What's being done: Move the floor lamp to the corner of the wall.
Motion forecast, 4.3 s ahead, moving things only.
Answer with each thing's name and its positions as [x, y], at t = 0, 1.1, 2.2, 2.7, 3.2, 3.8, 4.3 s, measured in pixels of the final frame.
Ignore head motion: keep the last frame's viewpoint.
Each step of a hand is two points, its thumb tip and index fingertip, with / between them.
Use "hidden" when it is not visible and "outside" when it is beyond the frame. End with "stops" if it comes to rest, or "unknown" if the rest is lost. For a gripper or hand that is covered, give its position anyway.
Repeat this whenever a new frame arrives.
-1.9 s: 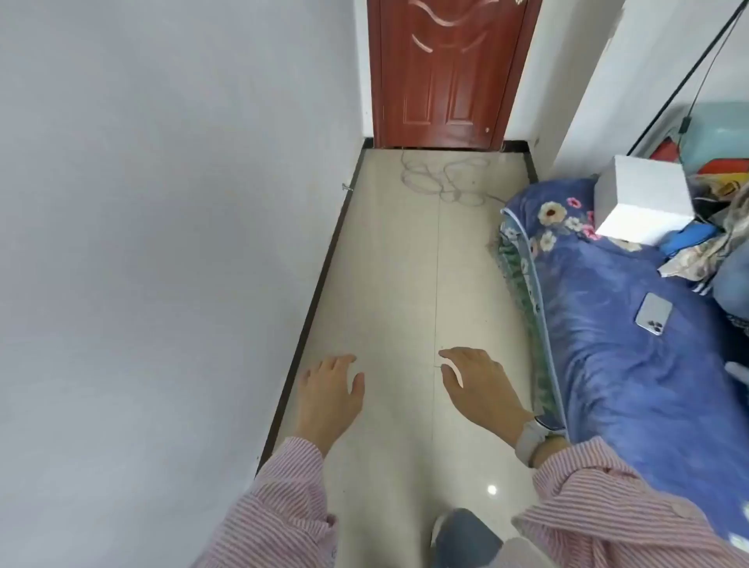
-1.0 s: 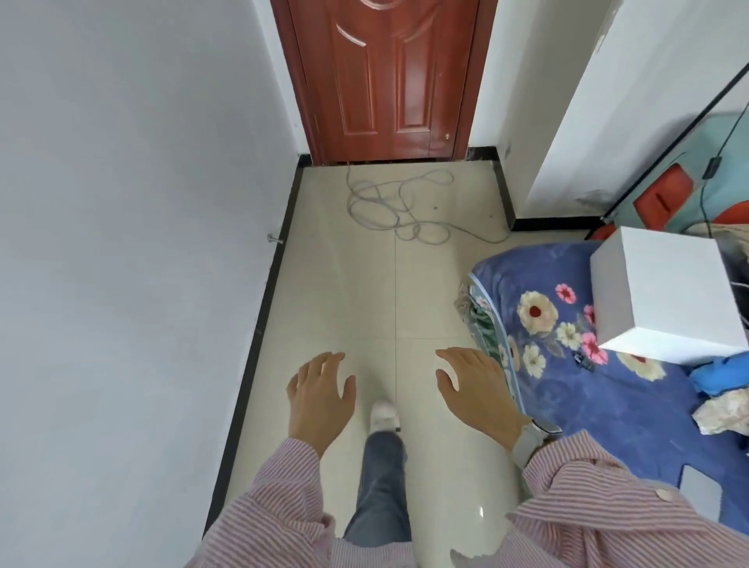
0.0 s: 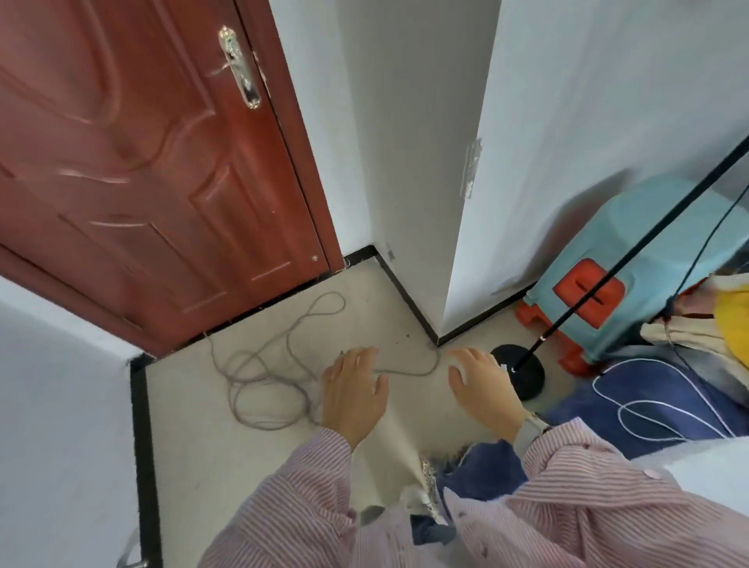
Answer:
black floor lamp: [667, 220] [667, 220] [667, 220] [672, 199] [622, 226] [590, 229] [612, 206]
black lamp cord with switch and plug: [669, 307] [669, 307] [614, 295] [591, 278] [593, 333] [563, 300] [561, 281]
left hand: [379, 376]/[373, 351] [664, 224]/[669, 198] [642, 203]/[647, 209] [659, 237]/[649, 244] [617, 272]/[612, 278] [621, 261]/[598, 276] [636, 231]/[606, 249]
right hand: [452, 370]/[446, 353] [676, 264]/[709, 257] [631, 312]/[628, 317] [606, 288]/[613, 284] [569, 298]/[571, 297] [557, 308]/[559, 304] [556, 289]/[556, 294]

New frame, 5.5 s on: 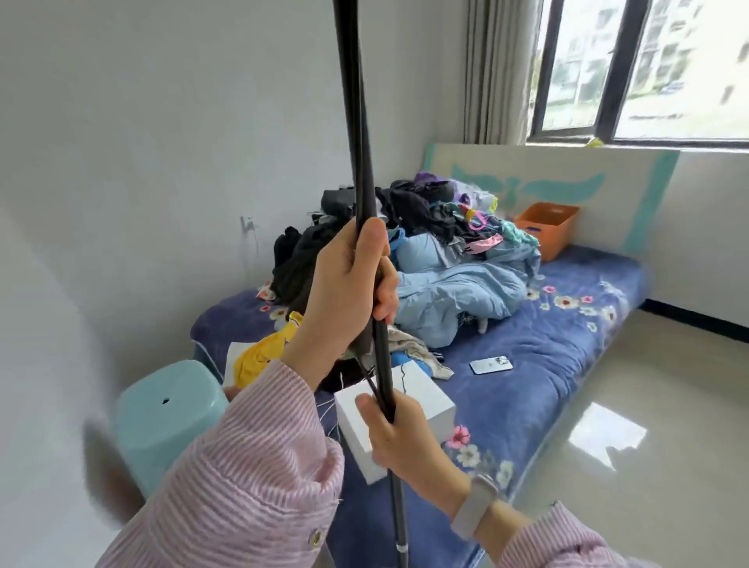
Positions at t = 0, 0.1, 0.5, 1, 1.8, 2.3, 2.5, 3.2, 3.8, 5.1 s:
black floor lamp: [367, 223] [413, 209] [633, 226] outside outside outside outside outside outside outside
black lamp cord with switch and plug: [364, 345] [416, 340] [646, 356] outside outside outside outside outside outside outside
left hand: [375, 218]/[379, 255] [433, 200]/[444, 241] [694, 218]/[694, 268] outside outside outside outside outside outside outside
right hand: [349, 401]/[360, 428] [410, 398]/[416, 424] [621, 414]/[655, 447] outside outside outside outside outside outside outside

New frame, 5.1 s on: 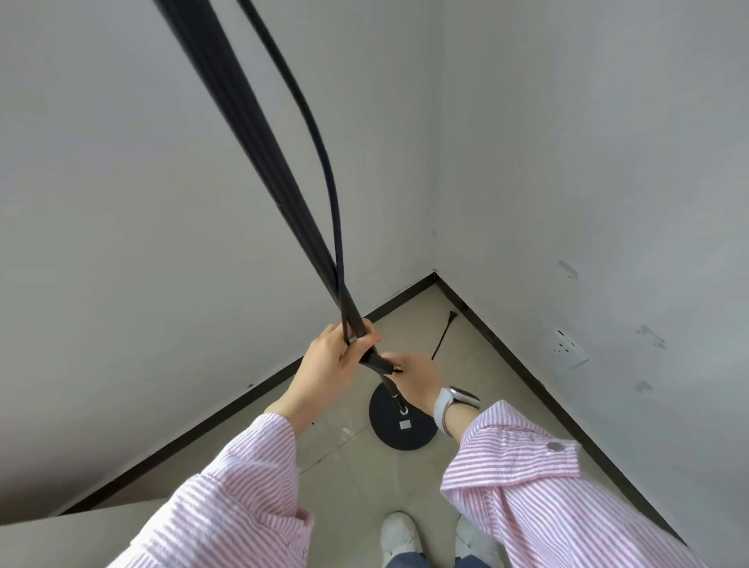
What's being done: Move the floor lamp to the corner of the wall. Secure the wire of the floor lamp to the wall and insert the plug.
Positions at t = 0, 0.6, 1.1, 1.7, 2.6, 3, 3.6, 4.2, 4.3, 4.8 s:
black floor lamp: [328, 269] [202, 178] [276, 174] [284, 28] [311, 57] stops
black lamp cord with switch and plug: [377, 363] [297, 415] [342, 513] [331, 377] [682, 393] outside outside [508, 272] [481, 299] [480, 278]
left hand: [369, 335]/[380, 341] [253, 156]/[232, 113] [296, 65]/[310, 79] outside [472, 150]/[521, 136] [514, 117]/[543, 90] [599, 221]/[635, 173] [559, 300]/[588, 287] [602, 337]/[620, 326] [579, 320]/[594, 301]
right hand: [385, 364]/[382, 371] [329, 314]/[317, 266] [321, 295]/[326, 305] [321, 190]/[350, 228] [636, 260]/[635, 299] outside outside outside [727, 359]/[701, 371] [673, 362]/[661, 364]

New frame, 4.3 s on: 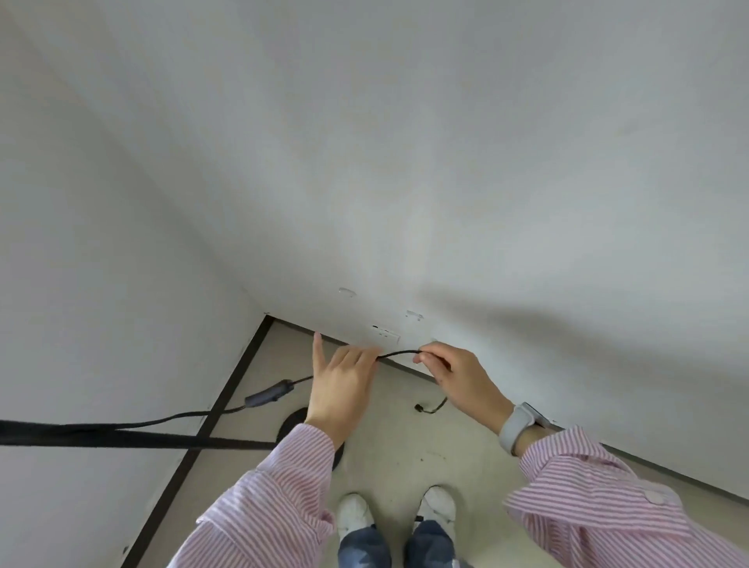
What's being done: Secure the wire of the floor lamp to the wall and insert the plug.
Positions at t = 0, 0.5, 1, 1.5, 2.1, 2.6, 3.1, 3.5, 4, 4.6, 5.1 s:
black lamp cord with switch and plug: [269, 394] [281, 344] [280, 299] [276, 294] [276, 292] [325, 318] [341, 321] [337, 321] [339, 309] [360, 297] [438, 308]
left hand: [364, 366]/[372, 352] [367, 332]/[368, 315] [393, 320]/[392, 320] [384, 312]/[380, 317] [393, 311]/[389, 317] [385, 304]/[383, 306] [426, 337]/[425, 337] [418, 327]/[419, 327] [414, 323]/[414, 321] [419, 328]/[414, 329] [388, 371]/[391, 364]
right hand: [423, 352]/[416, 364] [428, 331]/[424, 335] [423, 326]/[425, 326] [437, 323]/[433, 326] [432, 316]/[430, 317] [446, 345]/[438, 353] [430, 342]/[424, 346] [423, 340]/[420, 336] [435, 349]/[436, 361] [430, 347]/[424, 356] [411, 367]/[412, 374]

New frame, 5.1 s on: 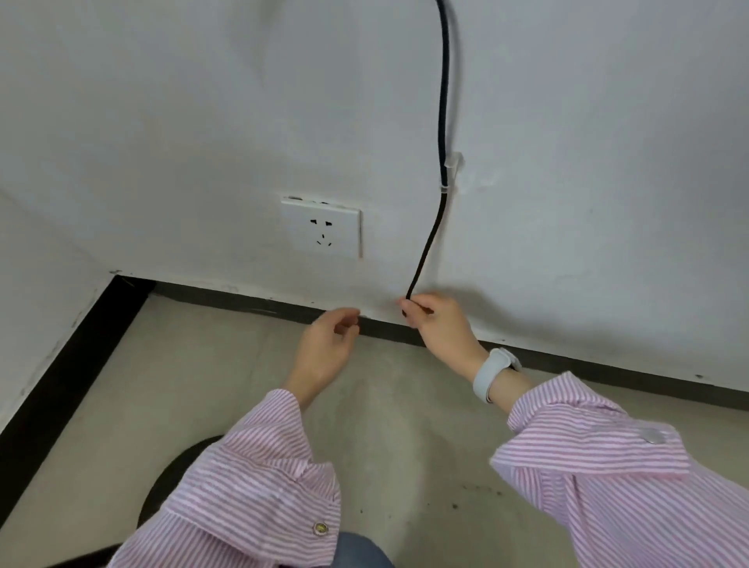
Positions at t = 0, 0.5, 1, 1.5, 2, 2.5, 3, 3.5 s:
black lamp cord with switch and plug: [442, 146] [452, 206] [470, 211] [482, 216] [479, 216] [486, 221] [481, 222] [462, 227]
left hand: [354, 323]/[359, 309] [343, 346]/[353, 351] [332, 343]/[343, 340] [310, 320]/[311, 321] [323, 296]/[323, 297] [324, 302]/[325, 304] [331, 290]/[331, 294] [324, 288]/[311, 288]
right hand: [404, 302]/[409, 321] [397, 283]/[391, 285] [367, 306]/[361, 306] [376, 289]/[372, 291] [398, 296]/[396, 299] [390, 304]/[387, 305] [404, 298]/[403, 302] [432, 305]/[430, 309]

